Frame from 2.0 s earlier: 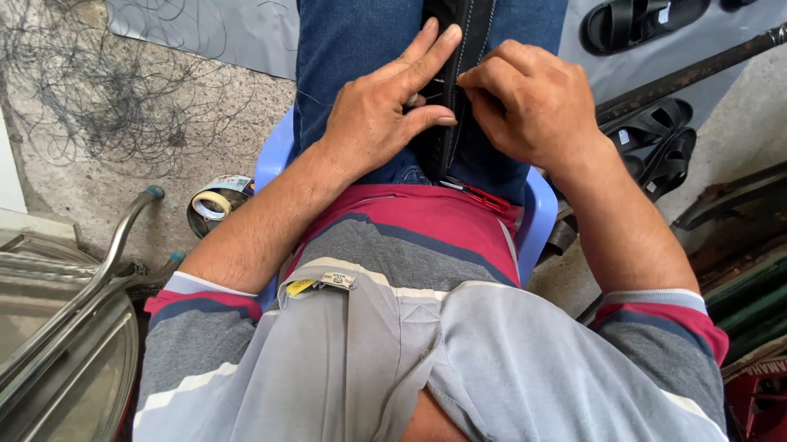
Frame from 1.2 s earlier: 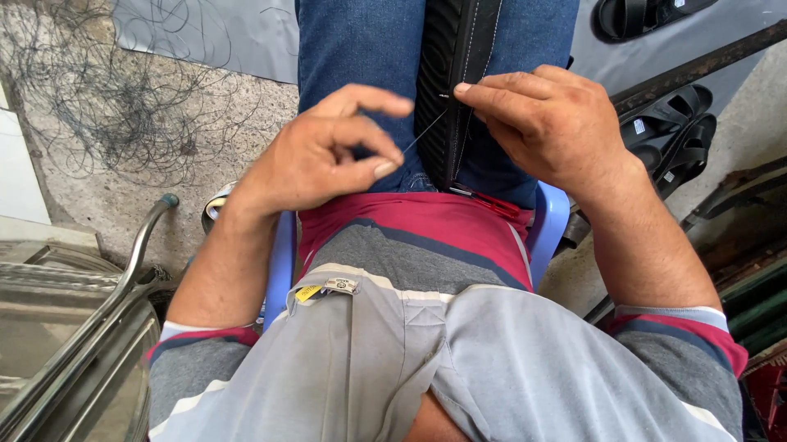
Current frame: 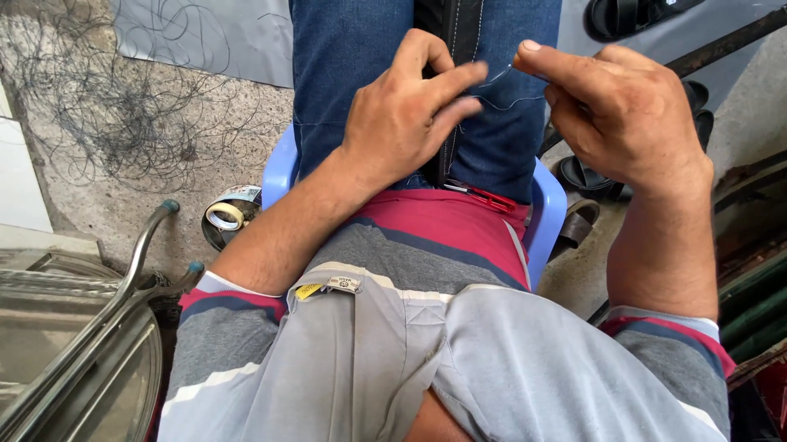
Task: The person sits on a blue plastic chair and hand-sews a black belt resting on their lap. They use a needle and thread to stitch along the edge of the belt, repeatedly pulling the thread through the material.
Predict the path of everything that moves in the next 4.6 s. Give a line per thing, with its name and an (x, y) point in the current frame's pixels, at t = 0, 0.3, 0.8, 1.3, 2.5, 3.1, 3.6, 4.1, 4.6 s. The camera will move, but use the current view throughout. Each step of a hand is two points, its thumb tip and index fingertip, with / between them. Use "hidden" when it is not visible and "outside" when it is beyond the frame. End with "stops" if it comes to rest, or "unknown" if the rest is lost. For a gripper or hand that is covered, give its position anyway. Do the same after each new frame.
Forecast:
black leather piece with white stitching: (445, 59) (446, 75) (446, 75) (446, 75) (446, 75) (445, 77) (444, 86) (444, 74) (437, 61)
stitching awl needle with dark handle: (526, 69) (502, 85) (478, 97) (561, 37) (506, 76) (474, 83) (469, 88) (465, 86) (455, 78)
thin sewing thread: (494, 81) (471, 92) (449, 106) (468, 93) (408, 98) (420, 94) (420, 94) (420, 94) (415, 101)
left hand: (475, 110)/(477, 64) (461, 94)/(461, 84) (439, 129)/(446, 121) (399, 123)/(406, 77) (289, 55)/(297, 74) (439, 114)/(437, 31) (447, 114)/(442, 31) (448, 116)/(445, 34) (389, 121)/(391, 116)
right hand: (554, 87)/(530, 50) (489, 87)/(482, 88) (470, 112)/(476, 106) (551, 61)/(554, 27) (521, 98)/(497, 62) (499, 80)/(463, 71) (486, 90)/(461, 72) (468, 81)/(457, 78) (475, 86)/(452, 71)

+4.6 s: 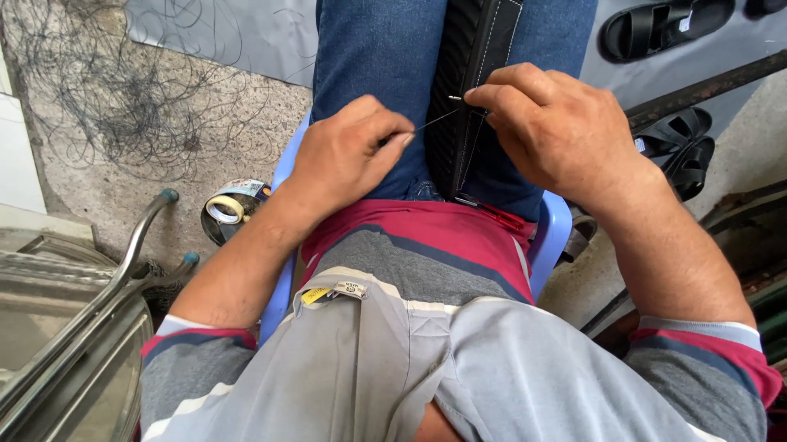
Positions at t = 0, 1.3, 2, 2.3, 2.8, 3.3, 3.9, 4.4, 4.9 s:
black leather piece with white stitching: (465, 88) (475, 108) (487, 107) stops
stitching awl needle with dark handle: (477, 102) (548, 101) (541, 107) (518, 115) (494, 114) (507, 109) (525, 103) (526, 126) (488, 104)
thin sewing thread: (434, 120) (511, 124) (486, 112) (484, 116) (476, 124) (497, 115) (479, 101) (473, 114) (446, 106)
left hand: (407, 138)/(409, 134) (462, 124)/(488, 68) (474, 106)/(479, 96) (474, 134)/(484, 106) (467, 138)/(472, 129) (441, 145)/(456, 92) (442, 182)/(465, 140) (413, 140)/(437, 92) (435, 118)/(444, 47)
right hand: (496, 112)/(474, 96) (599, 117)/(544, 90) (494, 111)/(494, 105) (486, 128)/(495, 132) (487, 125)/(508, 122) (689, 47)/(690, 46) (494, 95)/(493, 90) (499, 130)/(496, 112) (514, 104)/(484, 91)

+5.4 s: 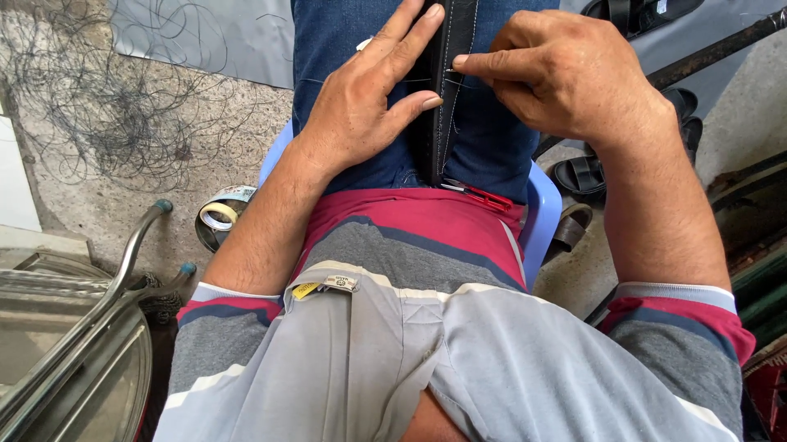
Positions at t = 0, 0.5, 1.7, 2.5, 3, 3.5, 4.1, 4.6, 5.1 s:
stitching awl needle with dark handle: (465, 72) (462, 74) (457, 67) (465, 73) (531, 44) (490, 84) (486, 80) (483, 77) (513, 70)
thin sewing thread: (424, 80) (424, 80) hidden (431, 73) (486, 69) (464, 81) (469, 97) (459, 91) (469, 68)
left hand: (437, 98)/(434, 14) (442, 105)/(443, 18) (414, 85)/(421, 71) (422, 90)/outside (458, 90)/(465, 23) (453, 76)/(455, 68) (444, 109)/(443, 92) (405, 115)/(412, 91) (457, 129)/(444, 41)
right hand: (494, 72)/(458, 59) (482, 75)/(456, 64) (465, 80)/(447, 57) (475, 76)/(455, 42) (571, 67)/(532, 30) (478, 78)/(490, 78) (601, 70)/(597, 67) (476, 72)/(480, 65) (485, 66)/(480, 58)

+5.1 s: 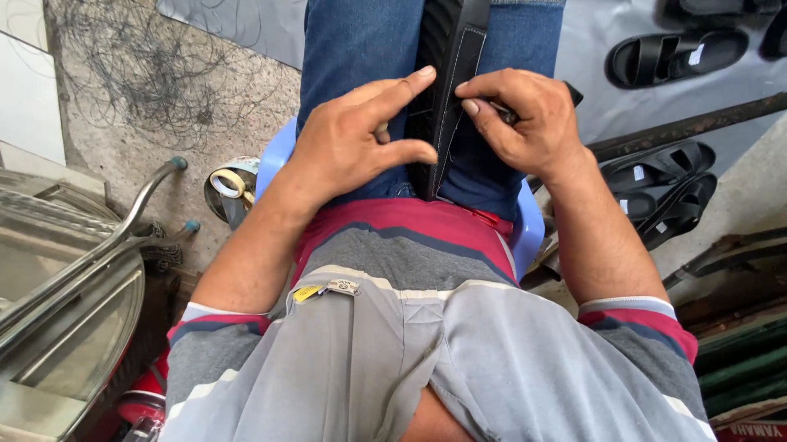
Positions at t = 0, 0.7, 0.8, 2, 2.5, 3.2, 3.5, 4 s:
black leather piece with white stitching: (443, 96) (443, 96) (443, 96) (435, 99) (436, 95) (424, 95) (427, 99) (423, 102)
stitching awl needle with dark handle: (494, 108) (450, 111) (445, 104) (450, 102) (441, 93) (428, 87) (442, 91) (446, 93)
thin sewing thread: (433, 108) (328, 101) (351, 105) (351, 105) (352, 103) (353, 101) (357, 95) hidden
left hand: (430, 154)/(429, 73) (291, 39)/(277, 18) (347, 76)/(337, 28) (428, 119)/(432, 42) (425, 121)/(432, 41) (354, 124)/(360, 121) (393, 101)/(404, 90) (388, 99)/(445, 49)
right hand: (470, 99)/(466, 91) (484, 125)/(453, 99) (483, 113)/(445, 92) (473, 113)/(446, 87) (464, 94)/(438, 91) (440, 93)/(431, 80) (440, 104)/(436, 73) (466, 109)/(437, 81)

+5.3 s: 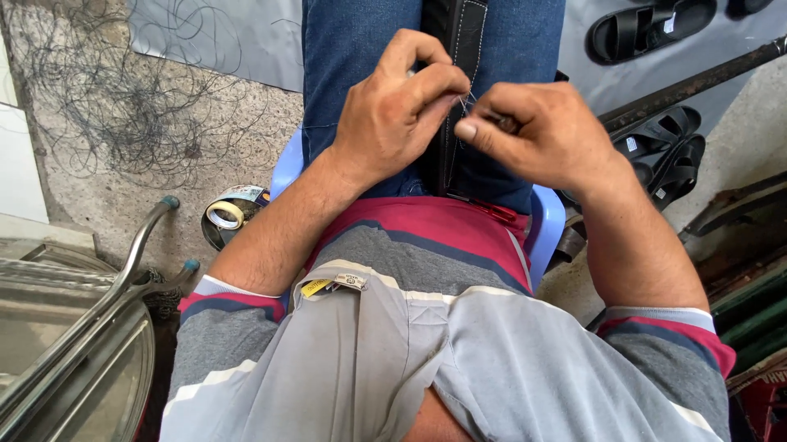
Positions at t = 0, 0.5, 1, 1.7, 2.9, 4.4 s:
black leather piece with white stitching: (453, 76) (453, 76) (453, 76) (453, 76) (446, 85) (437, 88)
stitching awl needle with dark handle: (492, 115) (492, 92) (493, 68) (484, 72) (467, 75) (449, 70)
thin sewing thread: (466, 103) (454, 107) (450, 97) (436, 81) (425, 85) (410, 98)
left hand: (449, 99)/(460, 84) (425, 126)/(431, 120) (404, 118)/(418, 114) (415, 101)/(428, 43) (439, 104)/(437, 17) (382, 118)/(387, 116)
right hand: (463, 121)/(482, 125) (600, 23)/(601, 57) (472, 66)/(476, 60) (462, 58)/(469, 51) (503, 77)/(464, 61) (469, 72)/(445, 60)

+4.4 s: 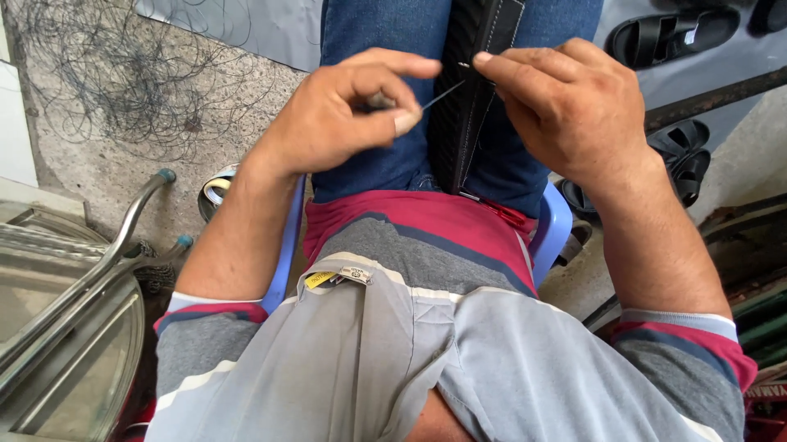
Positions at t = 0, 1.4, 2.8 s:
stitching awl needle with dark handle: (482, 70) (535, 76) (591, 38)
thin sewing thread: (441, 96) (494, 81) (517, 65)
left hand: (410, 115)/(415, 113) (488, 75)/(494, 67) (475, 122)/(473, 44)
right hand: (503, 74)/(480, 59) (506, 87)/(507, 73) (606, 23)/(580, 45)

